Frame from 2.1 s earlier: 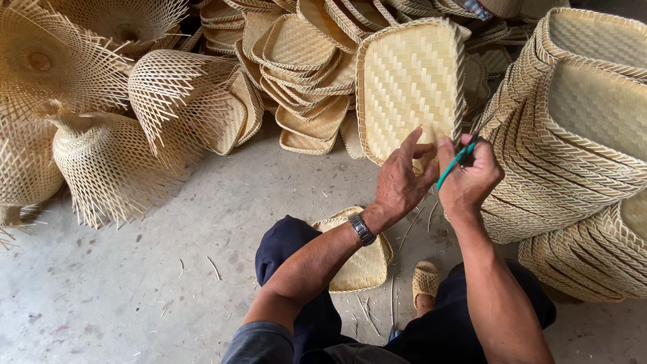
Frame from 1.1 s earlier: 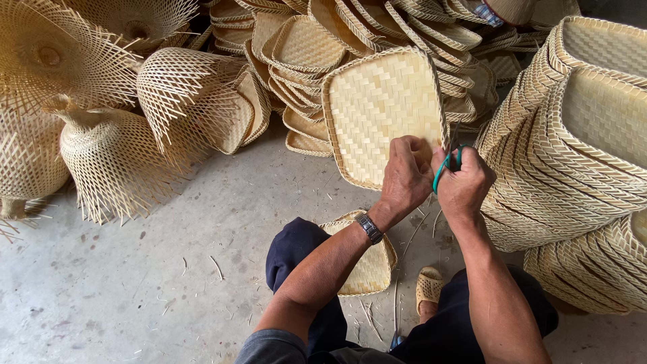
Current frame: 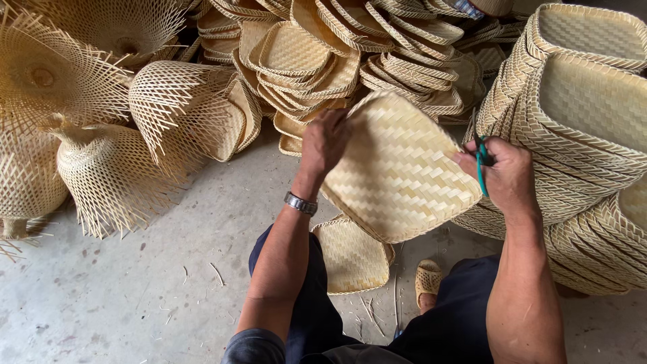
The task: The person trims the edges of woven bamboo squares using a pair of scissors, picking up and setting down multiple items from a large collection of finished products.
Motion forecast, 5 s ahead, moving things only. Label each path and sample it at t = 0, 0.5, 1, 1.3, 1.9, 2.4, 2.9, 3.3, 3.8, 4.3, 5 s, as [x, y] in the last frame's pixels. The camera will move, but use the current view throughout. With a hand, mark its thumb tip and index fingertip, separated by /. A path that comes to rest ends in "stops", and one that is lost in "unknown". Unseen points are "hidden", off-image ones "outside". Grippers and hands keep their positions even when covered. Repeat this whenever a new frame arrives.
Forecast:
square woven bamboo tray: [398, 167] [392, 161] [376, 179] [376, 185] [365, 189] [428, 101] [373, 74] [370, 67] [425, 70] [392, 69] [372, 70]
green-handled scissors: [480, 154] [498, 137] [471, 141] [471, 142] [455, 145] [556, 138] [510, 148] [466, 152] [461, 149] [446, 155] [461, 150]
left hand: [350, 118]/[347, 112] [334, 117]/[330, 115] [433, 177]/[438, 152] [429, 174]/[437, 159] [425, 175]/[422, 146] [325, 115]/[280, 96] [332, 123]/[337, 118] [330, 125]/[328, 110] [352, 132]/[353, 122] [337, 125]/[335, 111] [328, 123]/[328, 112]
right hand: [459, 154]/[467, 152] [472, 144]/[474, 144] [446, 140]/[448, 147] [444, 142]/[446, 147] [432, 149]/[435, 153] [532, 120]/[526, 130] [485, 137]/[494, 142] [449, 164]/[483, 163] [458, 157]/[476, 160] [442, 162]/[462, 169] [436, 155]/[461, 172]

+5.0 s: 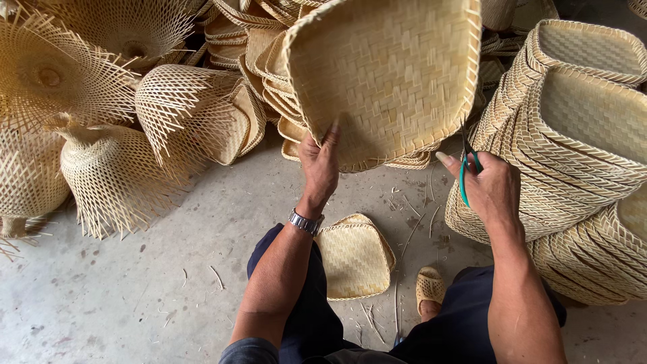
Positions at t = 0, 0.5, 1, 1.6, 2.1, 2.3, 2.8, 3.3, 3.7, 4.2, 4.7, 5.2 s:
square woven bamboo tray: [382, 77] [426, 90] [397, 84] [409, 87] [390, 92] [395, 92] [394, 94] [393, 93] [391, 95] [395, 99] stops
green-handled scissors: [467, 158] [458, 168] [478, 161] [433, 169] [491, 138] [486, 132] [483, 136] [484, 136] [482, 137] stops
left hand: [337, 128]/[338, 117] [362, 141]/[363, 128] [348, 136]/[348, 123] [356, 139]/[356, 126] [344, 131]/[346, 121] stops
right hand: [443, 162]/[466, 180] [434, 162]/[456, 186] [456, 149]/[471, 164] [418, 180]/[443, 183] [498, 154]/[515, 149] [504, 143]/[514, 138] [502, 140]/[509, 141] [502, 139]/[510, 140] [495, 148]/[504, 139] [488, 156]/[503, 145] [485, 154]/[503, 146] [491, 147]/[503, 146]

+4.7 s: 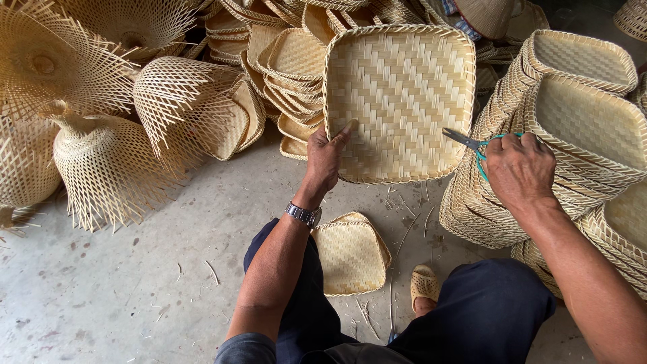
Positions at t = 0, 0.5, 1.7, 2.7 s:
square woven bamboo tray: [398, 103] [399, 104] [402, 82] [383, 79]
green-handled scissors: [477, 146] [476, 145] [481, 162] [497, 163]
left hand: [350, 129]/[352, 120] [351, 129]/[352, 119] [335, 133]/[340, 119] [339, 130]/[342, 120]
right hand: [484, 160]/[501, 153] [490, 153]/[501, 152] [464, 168]/[487, 169] [503, 145]/[471, 153]

